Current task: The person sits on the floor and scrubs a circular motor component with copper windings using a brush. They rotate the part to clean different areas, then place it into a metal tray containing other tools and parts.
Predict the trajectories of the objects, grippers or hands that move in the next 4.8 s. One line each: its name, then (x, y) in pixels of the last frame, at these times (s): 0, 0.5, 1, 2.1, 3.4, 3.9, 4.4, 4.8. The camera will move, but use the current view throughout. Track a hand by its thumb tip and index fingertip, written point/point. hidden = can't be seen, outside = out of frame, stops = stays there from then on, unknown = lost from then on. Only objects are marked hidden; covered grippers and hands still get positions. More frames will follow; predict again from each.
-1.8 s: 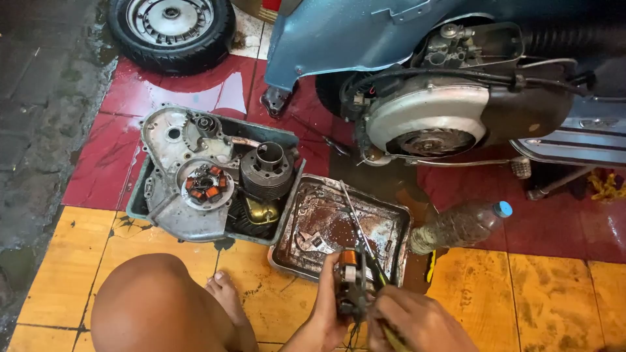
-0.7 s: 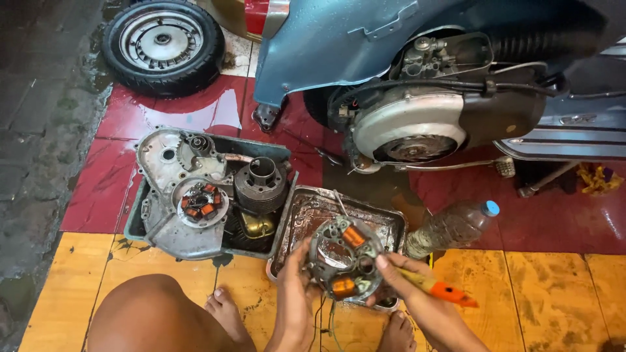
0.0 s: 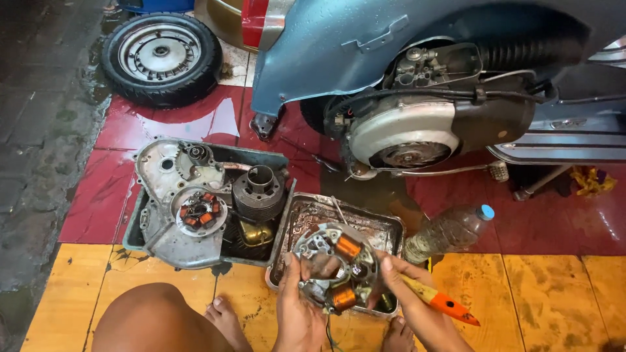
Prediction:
circular stator plate with two copper coils: (335, 268) (330, 266) (328, 264) (318, 258) (306, 253) (307, 254) (310, 255) (340, 269)
brush with yellow and orange handle: (424, 292) (422, 301) (436, 297) (401, 320) (341, 341) (364, 337) (416, 296) (390, 328)
left hand: (288, 256)/(308, 278) (286, 251)/(308, 268) (285, 251)/(313, 253) (276, 252)/(295, 249) (266, 262)/(284, 270) (268, 257)/(287, 248) (266, 257)/(287, 272) (300, 262)/(319, 285)
right hand: (380, 255)/(367, 294) (386, 274)/(385, 268) (391, 274)/(392, 260) (365, 299)/(368, 283) (327, 327)/(327, 302) (340, 310)/(334, 298) (386, 265)/(377, 269) (359, 300)/(354, 291)

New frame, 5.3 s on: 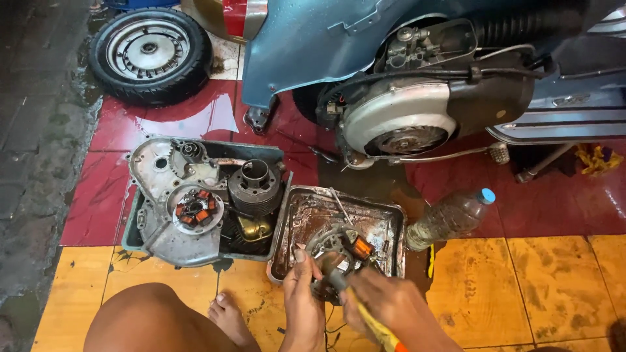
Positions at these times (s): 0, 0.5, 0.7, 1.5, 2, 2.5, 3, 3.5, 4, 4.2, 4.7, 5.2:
circular stator plate with two copper coils: (339, 262) (341, 268) (341, 268) (337, 263) (349, 277) (349, 277) (346, 274) (350, 281) stops
brush with yellow and orange handle: (370, 319) (383, 307) (385, 309) (375, 309) (384, 312) (383, 307) (380, 316) (404, 295) (409, 287) (412, 277) (413, 274) (420, 269)
left hand: (298, 257)/(317, 279) (305, 261)/(326, 281) (303, 258)/(324, 280) (297, 255)/(318, 281) (320, 265)/(337, 292) (322, 268)/(341, 293) (314, 265)/(332, 290) (318, 270)/(337, 295) stops
right hand: (351, 292)/(347, 289) (361, 280)/(362, 272) (369, 275)/(369, 264) (359, 275)/(363, 273) (364, 279)/(365, 273) (362, 278)/(364, 275) (355, 285)/(354, 280) (367, 265)/(378, 290) (368, 265)/(376, 287) (381, 254)/(385, 275) (382, 256)/(388, 288) (384, 254)/(392, 282)

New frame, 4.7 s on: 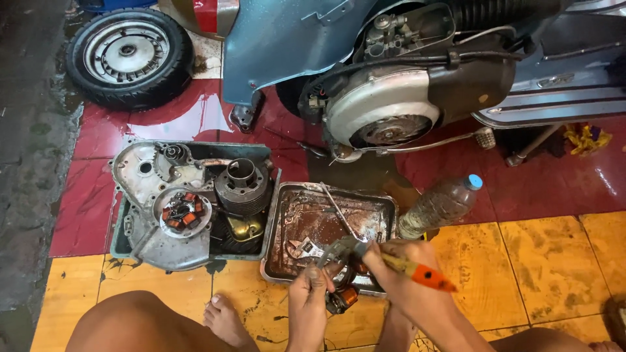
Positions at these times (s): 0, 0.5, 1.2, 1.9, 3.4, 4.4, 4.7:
circular stator plate with two copper coils: (338, 274) (338, 274) (341, 281) (339, 291) (353, 307) (360, 315) (358, 309)
brush with yellow and orange handle: (400, 266) (407, 260) (434, 250) (452, 265) (425, 276) (428, 280) (453, 271)
left hand: (314, 267)/(331, 290) (311, 265)/(328, 290) (296, 258)/(318, 290) (296, 249)/(314, 282) (321, 264)/(322, 291) (330, 264)/(335, 303) (327, 263)/(331, 299)
right hand: (369, 250)/(375, 282) (371, 248)/(379, 275) (386, 243)/(406, 271) (392, 265)/(405, 284) (366, 277)/(384, 289) (373, 289)/(408, 298) (389, 273)/(399, 284)

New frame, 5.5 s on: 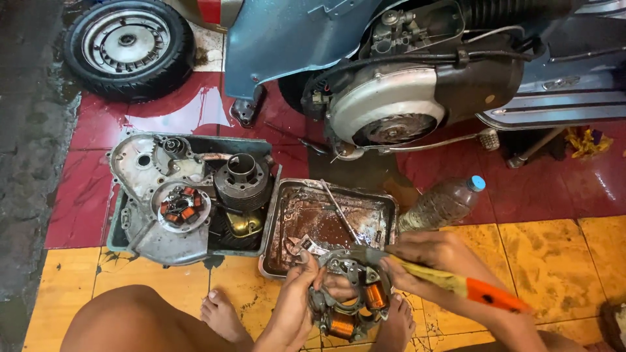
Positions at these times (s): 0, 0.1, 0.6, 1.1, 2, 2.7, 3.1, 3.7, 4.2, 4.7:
circular stator plate with two copper coils: (350, 295) (349, 292) (332, 279) (330, 278) (331, 282) (333, 283) (331, 285) (333, 288) (335, 289) (341, 300)
brush with yellow and orange handle: (442, 280) (441, 282) (440, 275) (442, 276) (446, 279) (440, 273) (443, 277) (439, 272) (460, 265) (456, 272)
left hand: (307, 249)/(327, 284) (304, 247)/(326, 282) (285, 252)/(301, 251) (282, 251)/(309, 240) (288, 252)/(301, 273) (290, 252)/(305, 277) (287, 249)/(309, 267) (285, 251)/(312, 275) (291, 247)/(316, 274) (303, 253)/(310, 286)
right hand: (380, 266)/(395, 279) (379, 273)/(398, 284) (378, 261)/(369, 256) (379, 263)/(377, 269) (380, 268)/(373, 267) (377, 262)/(372, 263) (382, 281)/(414, 301) (376, 269)/(403, 288) (392, 252)/(385, 263) (388, 268)/(400, 282)

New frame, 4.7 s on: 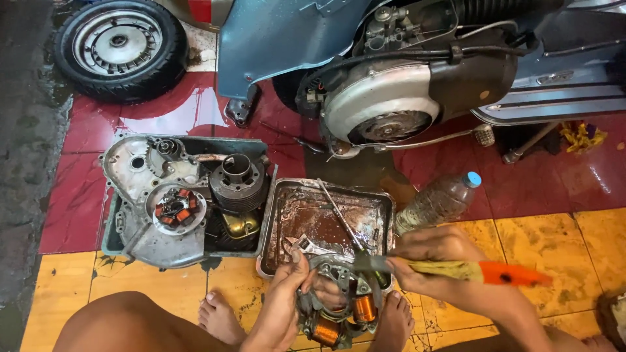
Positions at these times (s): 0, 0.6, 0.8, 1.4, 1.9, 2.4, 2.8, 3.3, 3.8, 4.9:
circular stator plate with two copper coils: (338, 300) (335, 296) (332, 291) (310, 267) (290, 251) (285, 251) (283, 250) (278, 244) (278, 245) (283, 247)
brush with yellow and orange handle: (452, 270) (439, 273) (437, 278) (412, 276) (378, 303) (384, 295) (369, 309) (365, 312) (372, 292) (364, 309)
left hand: (299, 253)/(307, 286) (297, 248)/(321, 279) (291, 244)/(309, 279) (259, 249)/(281, 270) (246, 255)/(265, 261) (242, 257)/(256, 258) (240, 256)/(256, 260) (237, 259)/(254, 267) (245, 261)/(257, 272) (249, 259)/(258, 267)
right hand: (384, 267)/(397, 281) (380, 268)/(404, 283) (380, 272)/(418, 288) (360, 258)/(382, 279) (339, 282)/(348, 295) (339, 275)/(341, 279) (321, 294)/(333, 303) (323, 286)/(325, 285) (327, 267)/(325, 268) (325, 285)/(322, 284)

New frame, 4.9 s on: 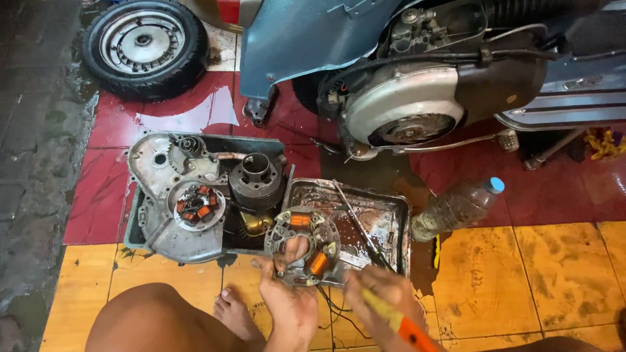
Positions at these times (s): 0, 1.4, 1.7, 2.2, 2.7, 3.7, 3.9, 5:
circular stator plate with two copper coils: (302, 246) (304, 249) (303, 247) (300, 246) (317, 252) (334, 266) stops
brush with yellow and orange handle: (385, 312) (402, 285) (385, 301) (377, 309) (426, 288) (383, 304) (382, 305) (379, 310)
left hand: (269, 257)/(278, 265) (271, 255)/(277, 264) (267, 256)/(275, 268) (270, 260)/(282, 242) (269, 255)/(294, 259) (291, 255)/(313, 280) stops
right hand: (345, 286)/(343, 284) (361, 261)/(366, 287) (345, 291)/(359, 315) (340, 288)/(339, 297) (376, 259)/(380, 280) (355, 269)/(363, 258) (360, 272)/(360, 266) (353, 277)/(360, 281)

